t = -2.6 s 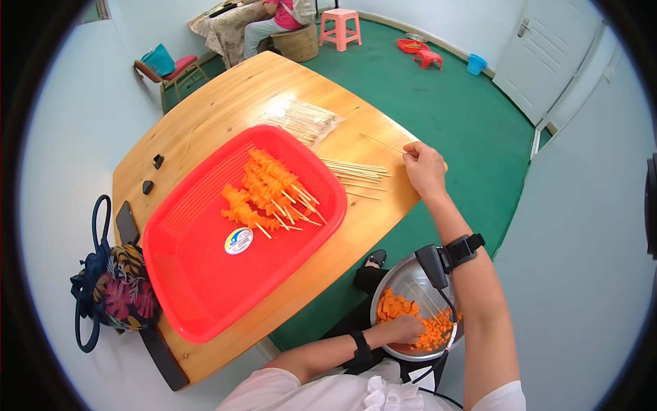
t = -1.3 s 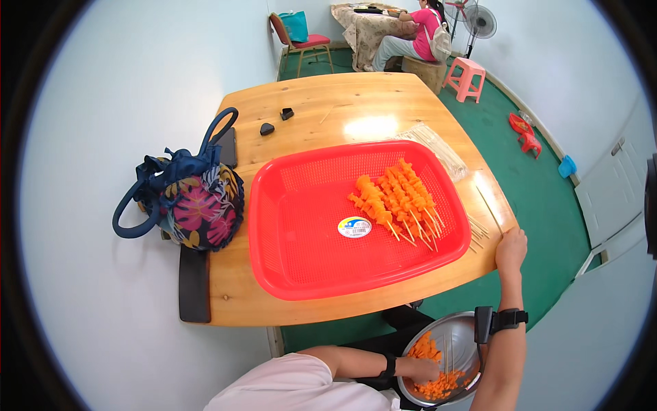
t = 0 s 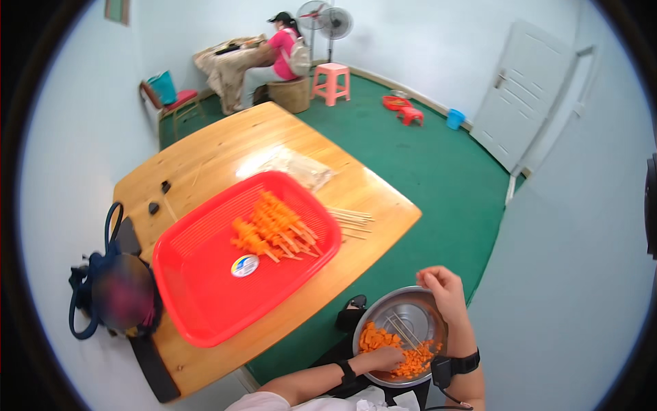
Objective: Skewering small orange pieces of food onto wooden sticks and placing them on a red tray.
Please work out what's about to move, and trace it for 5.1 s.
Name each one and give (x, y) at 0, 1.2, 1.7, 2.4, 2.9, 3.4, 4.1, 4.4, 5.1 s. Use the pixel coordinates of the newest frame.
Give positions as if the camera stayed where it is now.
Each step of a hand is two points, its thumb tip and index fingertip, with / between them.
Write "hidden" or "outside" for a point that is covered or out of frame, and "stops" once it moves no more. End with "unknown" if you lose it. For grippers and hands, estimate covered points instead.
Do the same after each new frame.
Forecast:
left hand: (398, 366)/(397, 364) (388, 341)/(390, 336) (388, 343)/(390, 338) (389, 341)/(390, 338) (390, 343)/(390, 339) (391, 342)/(390, 340) (390, 343)/(392, 339) (389, 343)/(393, 338) (389, 337)/(394, 335)
right hand: (427, 274)/(421, 274) (404, 353)/(411, 346) (395, 359)/(397, 353) (394, 356)/(396, 352) (395, 358)/(397, 353) (396, 357)/(398, 354) (395, 356)/(397, 353) (394, 357)/(397, 354) (402, 352)/(403, 351)

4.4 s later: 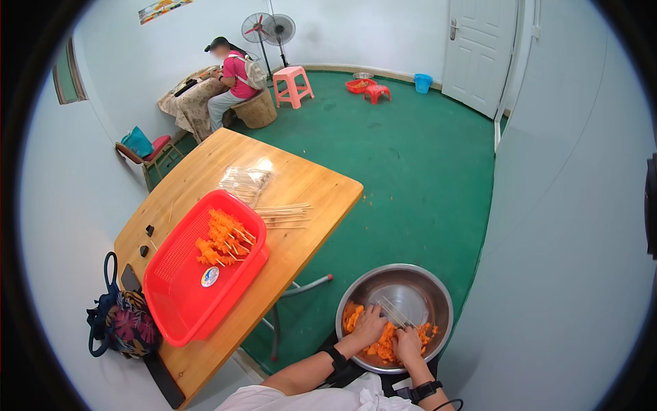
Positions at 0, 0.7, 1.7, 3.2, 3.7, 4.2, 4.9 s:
wooden skewer: hidden hidden (406, 310) (394, 320) stops
left hand: (383, 325)/(386, 320) (379, 320)/(384, 317) (376, 318)/(382, 314) (379, 309)/(377, 304) (380, 306)/(380, 303) stops
right hand: (394, 339)/(396, 335) (399, 332)/(400, 331) (410, 325)/(411, 324) (405, 339)/(405, 335) (406, 336)/(406, 334) (406, 338)/(405, 335) (403, 338)/(403, 339)

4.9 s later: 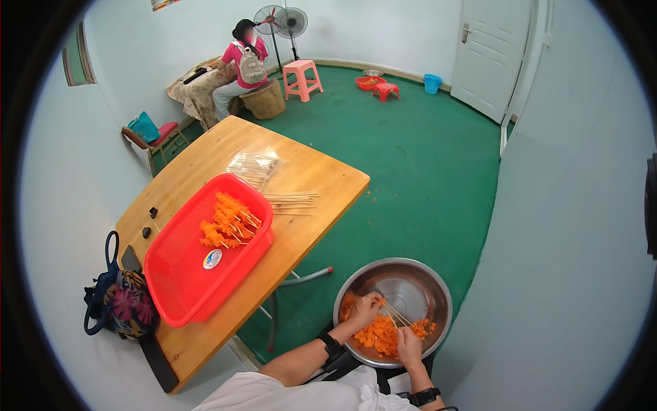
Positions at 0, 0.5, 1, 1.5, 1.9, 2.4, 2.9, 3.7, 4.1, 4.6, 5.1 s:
wooden skewer: (391, 315) (392, 320) (388, 319) (389, 318) (390, 318) (389, 320) (387, 310) (388, 306) (387, 306) (390, 302) (402, 308)
small orange food piece: (381, 299) (383, 304) (382, 303) (384, 305) (385, 307) (387, 314) (392, 323) (388, 311) (391, 325) (392, 323) (401, 322)
left hand: (379, 303)/(380, 299) (378, 304)/(381, 302) (377, 304)/(380, 301) (379, 305)/(381, 301) (382, 308)/(383, 304) (382, 315)/(386, 311) (388, 324)/(391, 320) (382, 312)/(388, 307) (383, 324)/(388, 318) (387, 324)/(393, 317) (377, 310)/(382, 305)

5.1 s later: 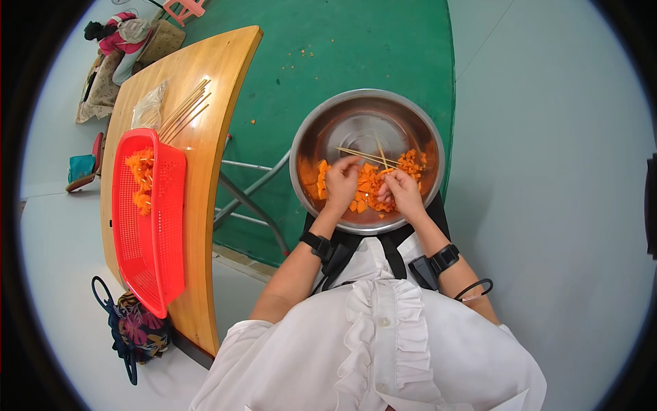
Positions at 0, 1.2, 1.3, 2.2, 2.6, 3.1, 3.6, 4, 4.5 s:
wooden skewer: (382, 154) (362, 170) (362, 169) (363, 170) (362, 170) (364, 172) (369, 170) (368, 164) (383, 151)
small orange food piece: hidden (337, 150) (337, 149) (337, 150) (337, 151) (343, 151) (359, 159) (379, 174) (393, 170)
left hand: (355, 166)/(359, 159) (336, 152)/(333, 147) (336, 152)/(333, 147) (335, 153)/(333, 148) (336, 155)/(334, 151) (341, 156)/(340, 150) (350, 163)/(353, 156) (366, 179)/(375, 174) (351, 161)/(353, 153)
right hand: (387, 176)/(383, 183) (384, 186)/(387, 191) (384, 186)/(388, 191) (384, 187)/(388, 192) (384, 188)/(388, 193) (384, 189)/(384, 197) (385, 185)/(388, 192) (386, 182)/(389, 190) (393, 176)/(394, 182)

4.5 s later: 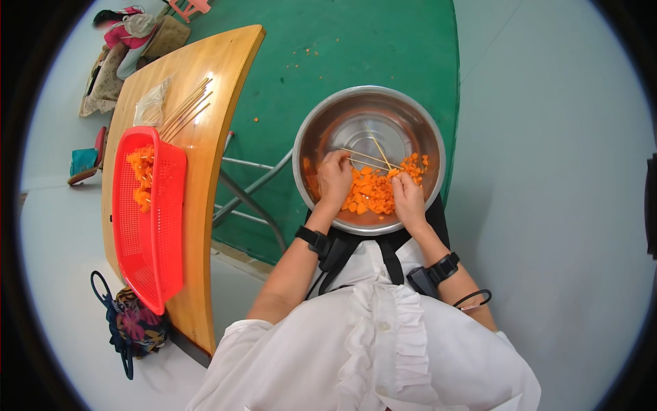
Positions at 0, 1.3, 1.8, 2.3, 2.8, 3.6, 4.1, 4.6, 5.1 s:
wooden skewer: (383, 154) (363, 171) (362, 172) (368, 173) (372, 170) (380, 149) (371, 154) (368, 156) (363, 173)
small orange food piece: hidden (339, 150) (338, 151) (352, 160) (374, 173) (392, 164) (387, 171) (386, 172) hidden
small orange food piece: hidden hidden hidden hidden hidden hidden (355, 168) (348, 169) (342, 159)
left hand: (351, 163)/(353, 155) (340, 154)/(337, 149) (338, 157)/(338, 150) (348, 164)/(351, 155) (362, 176)/(371, 168) (363, 176)/(364, 170) (352, 171)/(352, 165) (347, 174)/(345, 168) (338, 163)/(338, 155)
right hand: (393, 179)/(394, 185) (385, 190)/(388, 193) (385, 191)/(387, 194) (385, 189)/(388, 196) (387, 185)/(387, 193) (396, 173)/(394, 179) (393, 178)/(393, 181) (393, 179)/(393, 181) (388, 189)/(393, 194)

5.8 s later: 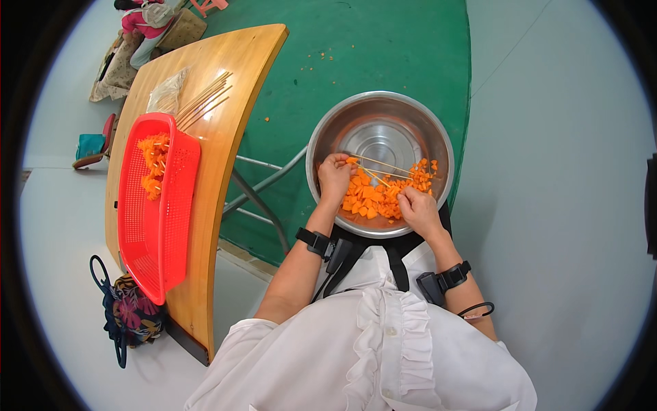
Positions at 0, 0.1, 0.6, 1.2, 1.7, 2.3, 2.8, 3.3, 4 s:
wooden skewer: (376, 177) (376, 177) (375, 178) (374, 180) (377, 180) (375, 178) (383, 158) (383, 157) (376, 172)
small orange food piece: (351, 160) (351, 161) (353, 163) (352, 163) (358, 166) (388, 188) (397, 171) (397, 171) hidden
left hand: (348, 164)/(346, 156) (348, 164)/(347, 157) (349, 167)/(349, 161) (350, 168)/(350, 161) (354, 171)/(356, 163) (376, 189)/(382, 183) (353, 168)/(355, 161) (369, 186)/(371, 180) (352, 158)/(356, 157)
right hand: (401, 195)/(406, 201) (400, 195)/(405, 201) (399, 195)/(404, 203) (397, 195)/(401, 202) (395, 195)/(400, 200) (396, 194)/(400, 200) (405, 183)/(405, 185) (405, 181)/(405, 183) (400, 191)/(404, 196)

